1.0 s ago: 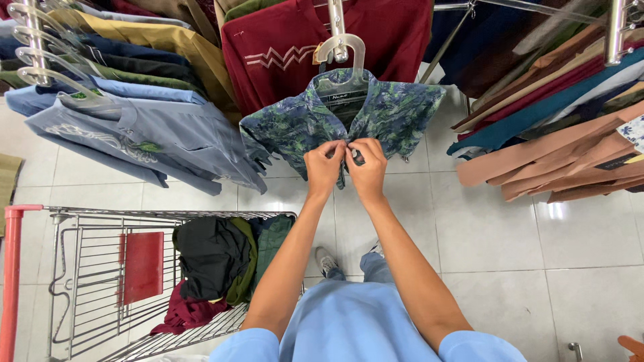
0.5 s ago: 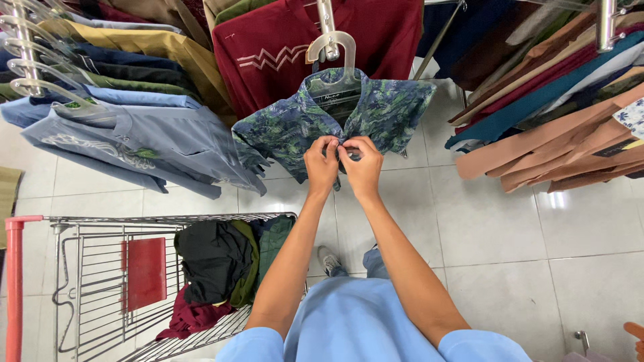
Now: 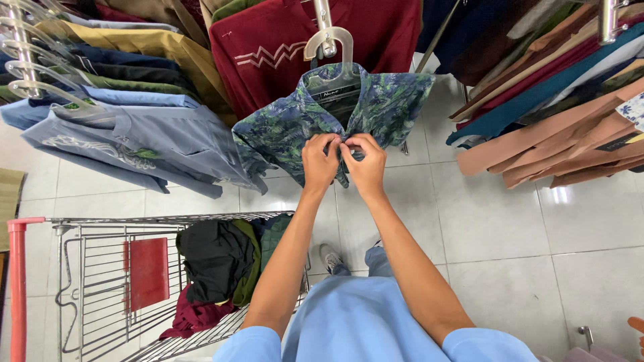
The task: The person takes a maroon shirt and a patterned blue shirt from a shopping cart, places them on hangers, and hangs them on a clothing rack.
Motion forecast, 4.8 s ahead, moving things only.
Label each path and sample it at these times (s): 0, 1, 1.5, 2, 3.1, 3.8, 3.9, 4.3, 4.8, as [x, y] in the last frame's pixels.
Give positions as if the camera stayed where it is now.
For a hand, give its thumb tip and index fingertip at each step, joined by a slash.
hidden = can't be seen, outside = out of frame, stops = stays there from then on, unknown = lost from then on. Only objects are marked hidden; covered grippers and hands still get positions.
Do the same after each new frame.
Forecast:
patterned blue shirt: [335, 121] [324, 124] [330, 120] [326, 103] [327, 82] stops
clear plastic hanger: [342, 62] [335, 55] [339, 56] outside outside stops
left hand: [338, 138]/[341, 139] [294, 102]/[288, 92] [279, 85]/[275, 81] [270, 33]/[265, 25] outside outside outside outside outside
right hand: [343, 143]/[347, 143] [366, 81]/[373, 58] [371, 82]/[366, 71] [368, 32]/[365, 20] outside outside outside outside outside

